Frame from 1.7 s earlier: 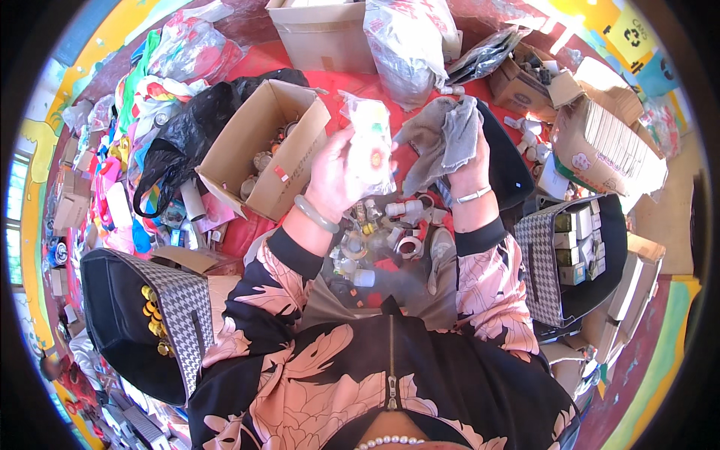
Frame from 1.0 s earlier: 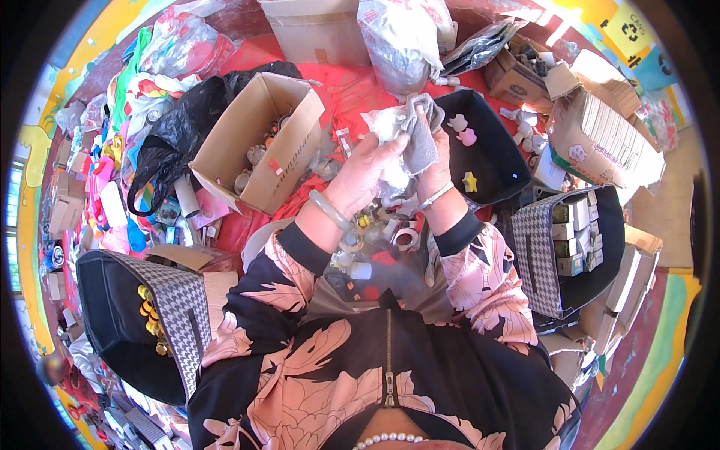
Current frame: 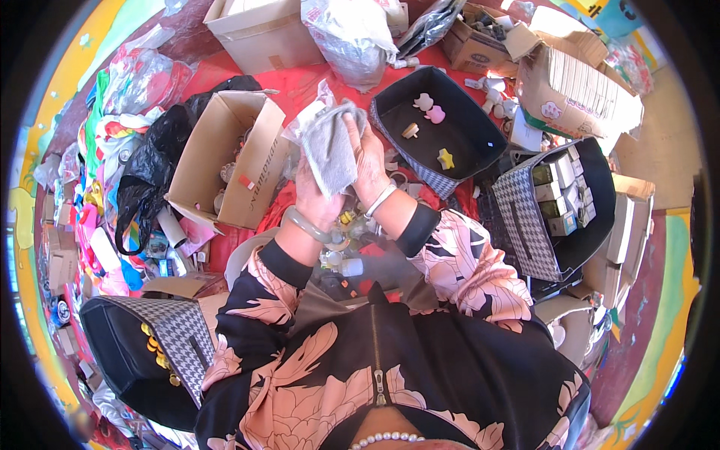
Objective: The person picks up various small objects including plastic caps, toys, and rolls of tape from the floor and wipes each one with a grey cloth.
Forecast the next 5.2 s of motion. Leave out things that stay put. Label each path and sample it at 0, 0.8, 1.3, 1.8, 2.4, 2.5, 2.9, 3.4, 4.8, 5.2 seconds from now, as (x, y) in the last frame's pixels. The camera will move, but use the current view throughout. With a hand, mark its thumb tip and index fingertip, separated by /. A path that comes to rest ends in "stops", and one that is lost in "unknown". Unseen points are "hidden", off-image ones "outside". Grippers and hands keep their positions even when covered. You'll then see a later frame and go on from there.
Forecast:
grey cloth: (332, 146) (355, 144) (315, 157) (365, 131) (334, 131) (338, 127) (375, 110) (335, 138) (370, 122) (346, 128)
clear plastic packet with flower toy: (311, 118) (310, 104) (288, 139) (266, 122) (300, 116) (301, 114) (296, 118) (355, 180) (366, 148) (316, 112)
left hand: (313, 141)/(329, 121) (298, 123)/(320, 111) (299, 123)/(314, 127) (231, 118)/(253, 97) (296, 124)/(319, 108) (297, 122)/(320, 107) (285, 125)/(286, 97) (351, 170)/(362, 154) (352, 165)/(349, 146) (309, 121)/(323, 115)
right hand: (343, 119)/(344, 113) (339, 126)/(342, 110) (334, 164)/(314, 139) (386, 109)/(372, 104) (330, 139)/(346, 118) (338, 130)/(345, 112) (403, 90)/(392, 81) (337, 154)/(336, 124) (380, 102)/(369, 106) (348, 126)/(345, 117)

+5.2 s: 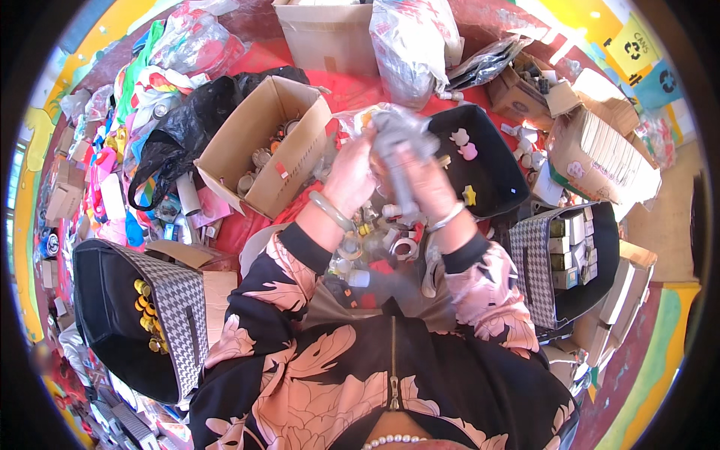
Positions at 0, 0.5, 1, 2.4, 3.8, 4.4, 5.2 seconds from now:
grey cloth: (401, 144) (435, 143) (420, 155) (518, 192) (418, 169) (417, 168) (406, 162)
clear plastic packet with flower toy: (366, 121) (368, 136) (383, 123) (485, 191) stops
white star toy: hidden hidden hidden hidden (399, 201) (389, 200) (386, 189)
left hand: (369, 128)/(382, 126) (342, 118)/(367, 108) (369, 120)/(395, 119) (387, 242)/(378, 235) (395, 184)/(407, 187) (386, 178)/(400, 171) (388, 156)/(407, 156)
right hand: (405, 142)/(400, 134) (441, 126)/(428, 123) (407, 157)/(406, 147) (544, 178)/(541, 170) (416, 162)/(423, 152) (424, 152)/(426, 145) (405, 163)/(402, 149)

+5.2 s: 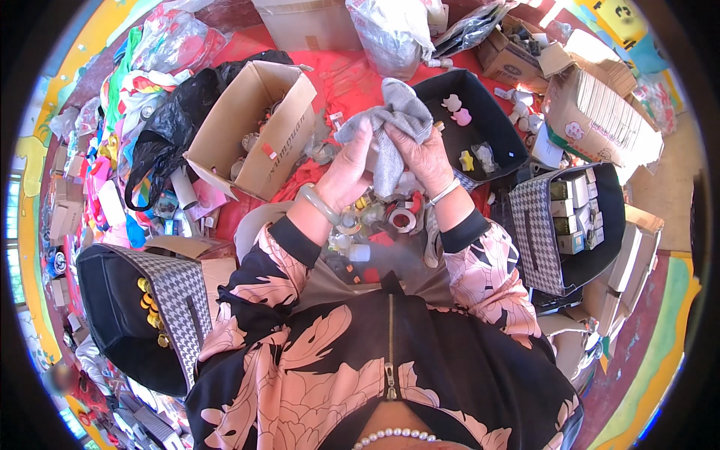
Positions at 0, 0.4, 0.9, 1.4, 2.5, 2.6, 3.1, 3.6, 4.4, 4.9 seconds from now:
grey cloth: (390, 126) (447, 113) (376, 143) (374, 124) (382, 121) (391, 121) (416, 134) (368, 126) (388, 117) (439, 164)
white star toy: (371, 155) (364, 128) (363, 154) (355, 139) (368, 148) (378, 150) (375, 130) (361, 141) (369, 131) (442, 133)
left hand: (368, 120)/(391, 120) (339, 108)/(377, 108) (358, 126)/(384, 133) (329, 117)/(365, 108) (337, 116)/(374, 118) (348, 125)/(381, 126) (347, 113)/(379, 111) (353, 117)/(367, 111) (345, 111)/(368, 110) (332, 108)/(344, 112)
right hand: (388, 127)/(385, 113) (467, 100)/(460, 88) (373, 153)/(375, 126) (384, 154)/(382, 117) (398, 132)/(380, 128) (398, 131)/(385, 122) (435, 111)/(424, 110) (374, 143)/(385, 115) (398, 122)/(392, 110) (454, 132)/(450, 135)

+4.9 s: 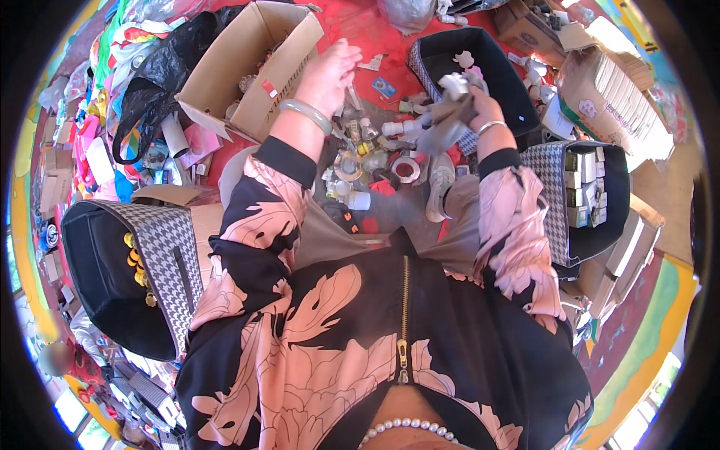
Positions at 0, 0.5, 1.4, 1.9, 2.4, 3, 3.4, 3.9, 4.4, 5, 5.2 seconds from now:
grey cloth: (450, 115) (517, 91) (483, 126) (483, 126) (473, 117) (476, 124) (475, 120) (479, 115) (477, 103) (447, 89) (376, 94)
white star toy: (453, 85) (467, 93) stops
yellowish tape roll: (348, 166) (348, 166) (348, 166) (348, 166) (348, 166) (379, 135) (350, 119) (341, 93) (360, 104) (349, 90) (358, 78)
left hand: (344, 42)/(355, 49) (292, 70)/(304, 73) (343, 171)/(329, 161) (350, 149)/(348, 149) (315, 140)/(312, 138) (382, 146)/(376, 140) (352, 127)/(351, 120) (333, 101)/(325, 85) (346, 85)/(371, 76) (311, 62)/(371, 61) (329, 63)/(383, 60)
right hand: (469, 84)/(463, 87) (543, 84)/(535, 79) (510, 102)/(504, 97) (505, 103)/(500, 98) (501, 99)/(496, 94) (503, 105)/(496, 101) (506, 101)/(498, 98) (506, 93)/(499, 88) (526, 86)/(502, 70) (482, 82)/(461, 69) (390, 132)/(390, 86)

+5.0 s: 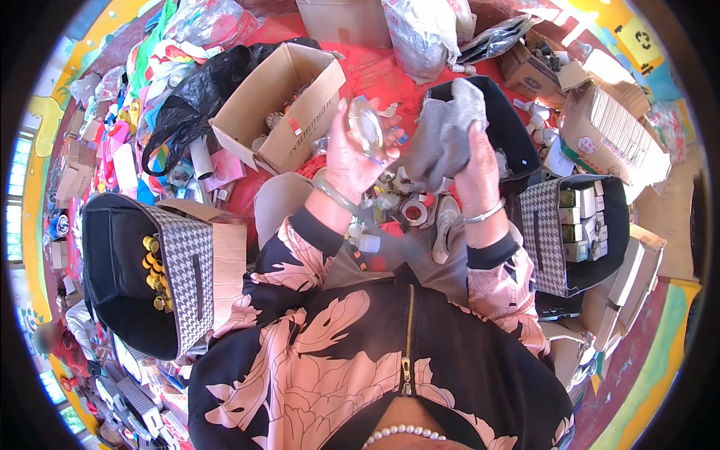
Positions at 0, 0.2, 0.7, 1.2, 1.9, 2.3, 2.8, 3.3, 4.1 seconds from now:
grey cloth: (448, 133) (388, 135) (402, 137) (409, 138) (407, 141) (398, 157) (405, 133) (390, 150) (460, 157)
yellowish tape roll: (366, 128) (365, 113) (306, 133) (352, 128) (361, 131) (350, 132) (314, 135) (261, 95) hidden
left hand: (337, 105)/(385, 107) (351, 107)/(395, 107) (357, 113)/(396, 108) (370, 118)/(413, 109) (388, 131)/(419, 121) (339, 109)/(392, 104) (303, 118)/(339, 111) (265, 91)/(279, 78) (261, 119)/(257, 122)
right hand: (476, 125)/(460, 115) (398, 167)/(399, 129) (410, 156)/(406, 136) (416, 151)/(415, 132) (410, 136)/(412, 121) (418, 154)/(407, 140) (417, 121)/(414, 110) (397, 132)/(391, 125) (479, 137)/(475, 127)

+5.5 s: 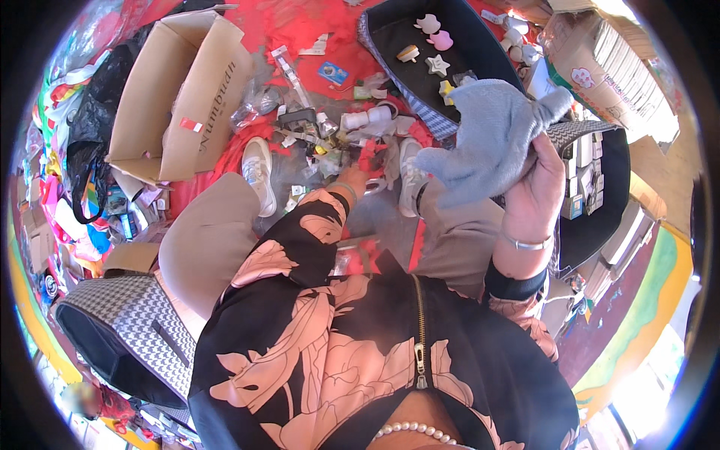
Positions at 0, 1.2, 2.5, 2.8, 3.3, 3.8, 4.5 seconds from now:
grey cloth: (495, 137) (376, 102) (384, 85) (396, 74) (304, 142) (438, 98) (355, 80)
white tape roll: (375, 165) (318, 114) (336, 85) (325, 80) (256, 106) (293, 109) (316, 124)
left hand: (361, 183)/(365, 178) (291, 115)/(304, 105) (311, 94)/(320, 88) (297, 77)/(322, 68) (223, 81)/(300, 62) (282, 90)/(320, 56) (337, 128)/(359, 88)
right hand: (541, 132)/(527, 112) (385, 83)/(381, 56) (390, 63)/(366, 55) (380, 78)/(382, 53) (331, 149)/(293, 128) (484, 63)/(468, 43) (389, 95)/(382, 78)

